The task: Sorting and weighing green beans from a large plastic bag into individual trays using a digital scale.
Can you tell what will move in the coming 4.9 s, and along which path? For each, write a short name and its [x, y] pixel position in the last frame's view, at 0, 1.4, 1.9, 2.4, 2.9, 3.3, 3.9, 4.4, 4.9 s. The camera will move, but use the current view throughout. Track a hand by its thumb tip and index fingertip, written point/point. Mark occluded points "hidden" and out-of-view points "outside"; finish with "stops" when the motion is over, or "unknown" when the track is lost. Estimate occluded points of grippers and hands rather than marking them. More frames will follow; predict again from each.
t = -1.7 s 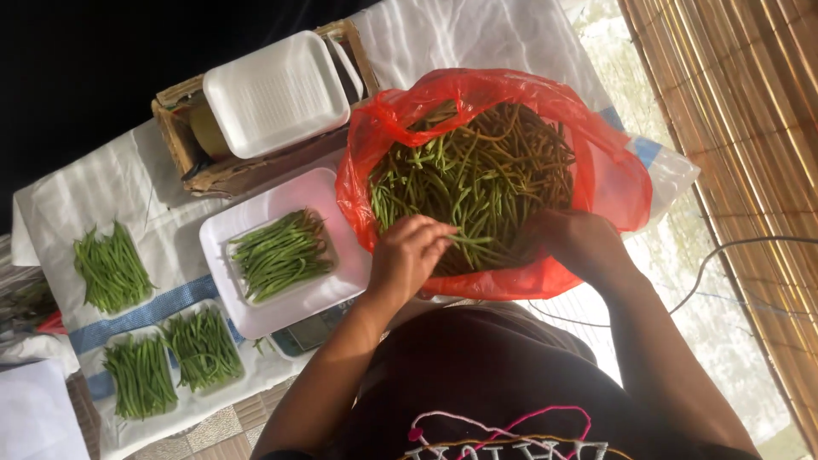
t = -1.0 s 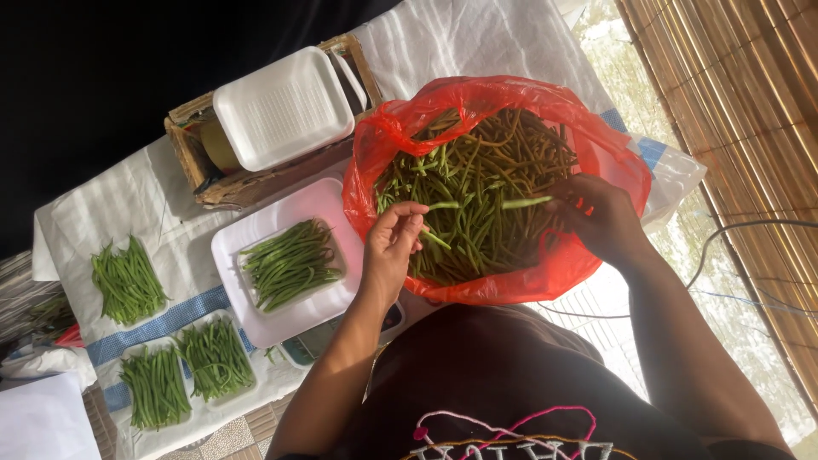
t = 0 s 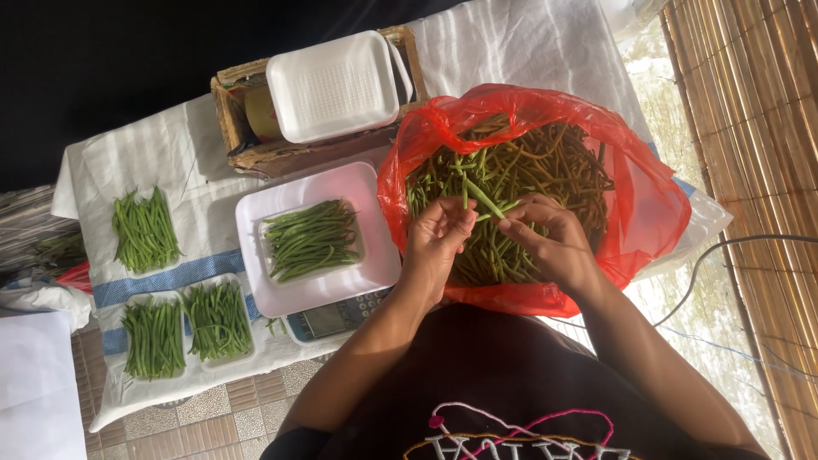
small bunch of green beans: [464, 198] [444, 215] [454, 231] [461, 233] [430, 230] [439, 235] [465, 247] [477, 250] [477, 253]
single green bean: hidden hidden hidden hidden hidden hidden [569, 199] [525, 224] [488, 227]
left hand: [475, 212]/[474, 202] [447, 215]/[450, 207] [453, 228]/[451, 227] [466, 236]/[469, 224] [428, 228]/[433, 213] [436, 232]/[443, 219] [461, 242]/[470, 231] [485, 252]/[491, 241] [488, 253]/[488, 242]
right hand: [500, 223]/[501, 224] [562, 234]/[562, 223] [575, 217]/[584, 211] [493, 263]/[503, 253] [569, 206]/[579, 186] [532, 233]/[541, 228] [560, 209]/[554, 206] [518, 239]/[520, 241] [481, 245]/[488, 230]

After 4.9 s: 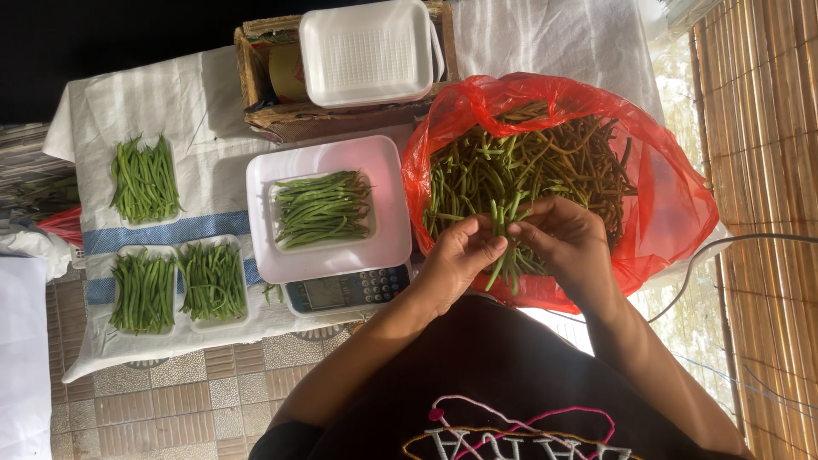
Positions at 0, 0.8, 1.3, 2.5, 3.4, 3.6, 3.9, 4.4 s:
small bunch of green beans: [498, 238] [461, 212] [366, 201] [299, 191] hidden hidden hidden hidden
left hand: [510, 238]/[511, 227] [462, 208]/[471, 199] [381, 210]/[382, 197] [205, 245]/[192, 235] [204, 302]/[196, 294] [205, 301]/[197, 293] [212, 292]/[204, 287] [292, 218]/[281, 211]
right hand: [505, 229]/[512, 215] [481, 237]/[492, 234] [395, 224]/[395, 213] [313, 189]/[318, 181] [332, 188]/[311, 182] [326, 188]/[299, 183] [344, 185]/[313, 168] [628, 191]/[623, 177]

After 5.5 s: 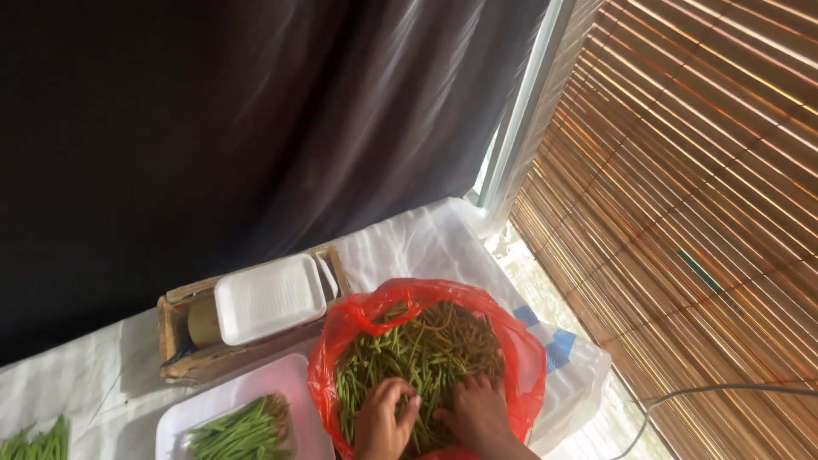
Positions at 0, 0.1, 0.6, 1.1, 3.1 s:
few green beans: hidden [402, 373] [399, 368] [380, 374] outside
left hand: [417, 396]/[413, 397] [405, 386]/[405, 379] [397, 366]/[402, 354] [383, 376]/[382, 363] outside
right hand: [435, 414]/[461, 395] [437, 415]/[454, 399] [459, 418]/[461, 411] [432, 341]/[427, 334] outside

